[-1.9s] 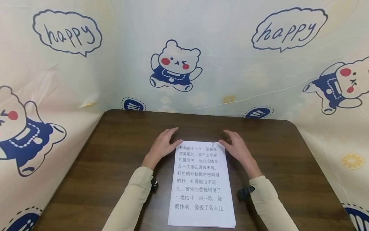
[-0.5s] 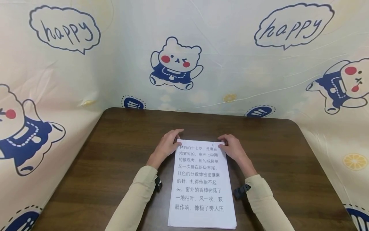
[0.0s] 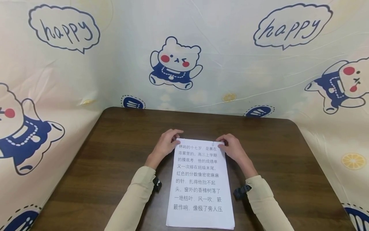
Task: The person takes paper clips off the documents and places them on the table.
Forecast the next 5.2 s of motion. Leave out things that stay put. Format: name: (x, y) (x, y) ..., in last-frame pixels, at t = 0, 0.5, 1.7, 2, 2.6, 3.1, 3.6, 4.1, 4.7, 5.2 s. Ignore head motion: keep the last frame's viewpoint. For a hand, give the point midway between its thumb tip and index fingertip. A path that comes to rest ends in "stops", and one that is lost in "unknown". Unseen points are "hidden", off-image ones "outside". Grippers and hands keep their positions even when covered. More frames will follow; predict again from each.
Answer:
right hand: (213, 143) (214, 140) (210, 137) (209, 139) (209, 141) (209, 141) (210, 139) (209, 137) stops

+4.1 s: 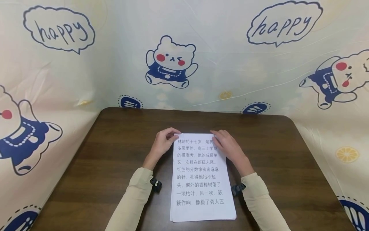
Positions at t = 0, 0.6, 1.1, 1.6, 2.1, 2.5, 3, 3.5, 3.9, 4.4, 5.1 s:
right hand: (206, 135) (207, 134) (207, 133) (207, 133) (213, 129) (221, 130) (229, 132) (234, 137) (235, 140) (235, 142) (235, 143)

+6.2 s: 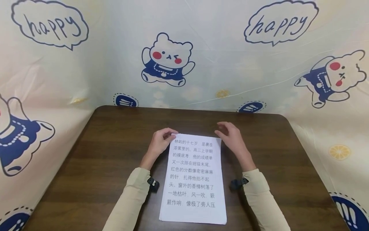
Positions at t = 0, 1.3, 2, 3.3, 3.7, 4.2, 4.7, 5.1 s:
right hand: (212, 128) (177, 132) (174, 135) (174, 134) (174, 133) stops

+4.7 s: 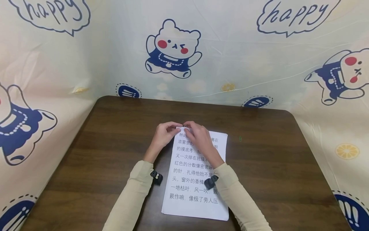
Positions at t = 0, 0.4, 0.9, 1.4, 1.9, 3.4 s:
white paper clip: (184, 128) (186, 126) (187, 125) (194, 121) (216, 119) (235, 135)
right hand: (179, 127) (180, 125) (181, 124) (189, 120) (212, 118) (231, 134)

